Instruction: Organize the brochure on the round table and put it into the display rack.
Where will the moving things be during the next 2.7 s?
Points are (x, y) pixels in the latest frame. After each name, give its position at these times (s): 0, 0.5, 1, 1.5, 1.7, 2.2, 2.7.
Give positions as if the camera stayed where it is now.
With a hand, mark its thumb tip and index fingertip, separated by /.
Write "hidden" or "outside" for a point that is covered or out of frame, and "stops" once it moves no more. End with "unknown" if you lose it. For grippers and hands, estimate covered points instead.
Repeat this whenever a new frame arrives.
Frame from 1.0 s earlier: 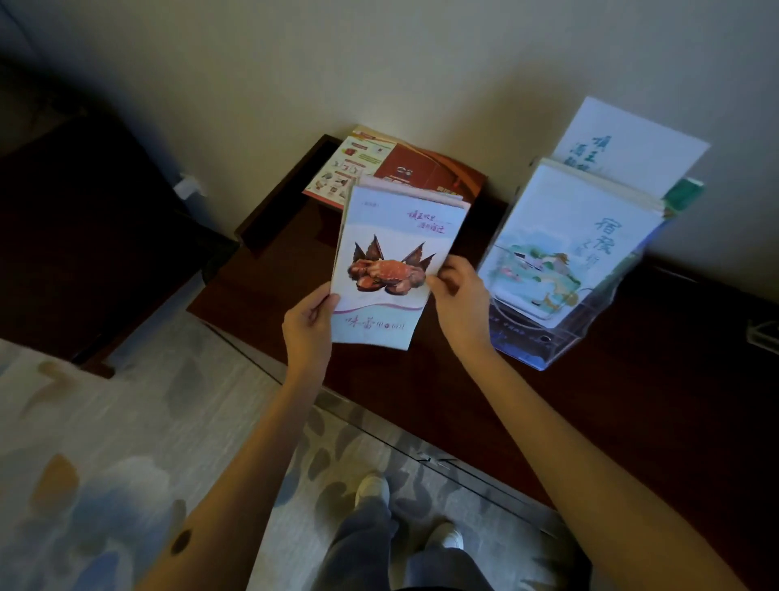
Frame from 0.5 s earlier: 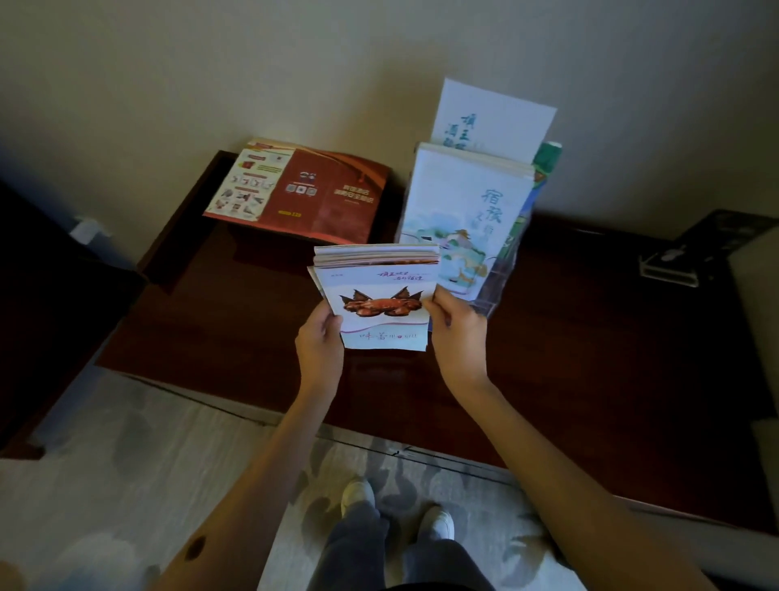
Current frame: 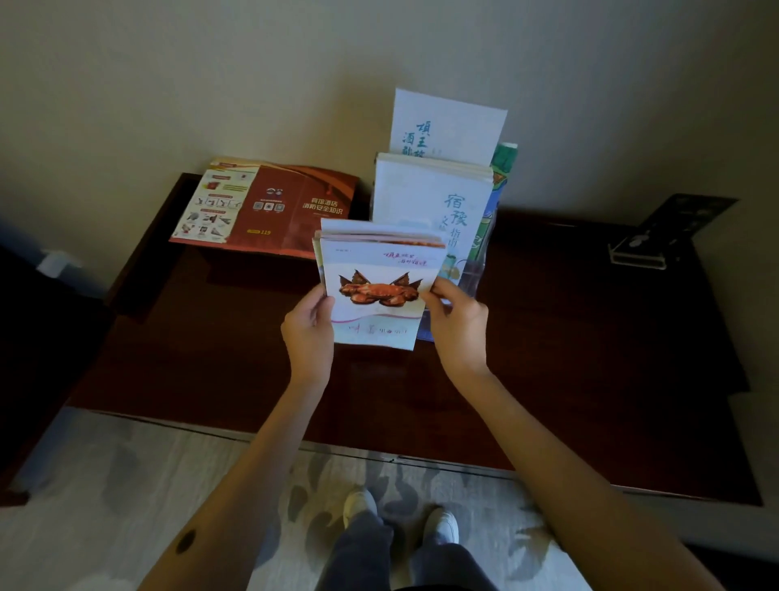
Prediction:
stack of brochures with crab cover: (379, 288) (419, 208) (426, 232) (414, 266) stops
left hand: (329, 299)/(336, 282) (361, 224)/(375, 209) (374, 243)/(387, 221) (369, 271)/(373, 256) (370, 272)/(374, 259) (376, 260)/(378, 257) (374, 261)/(377, 269)
right hand: (429, 294)/(423, 286) (475, 216)/(470, 203) (475, 242)/(473, 230) (458, 275)/(457, 267) (459, 280)/(458, 273) (456, 279)/(465, 254) (460, 286)/(461, 263)

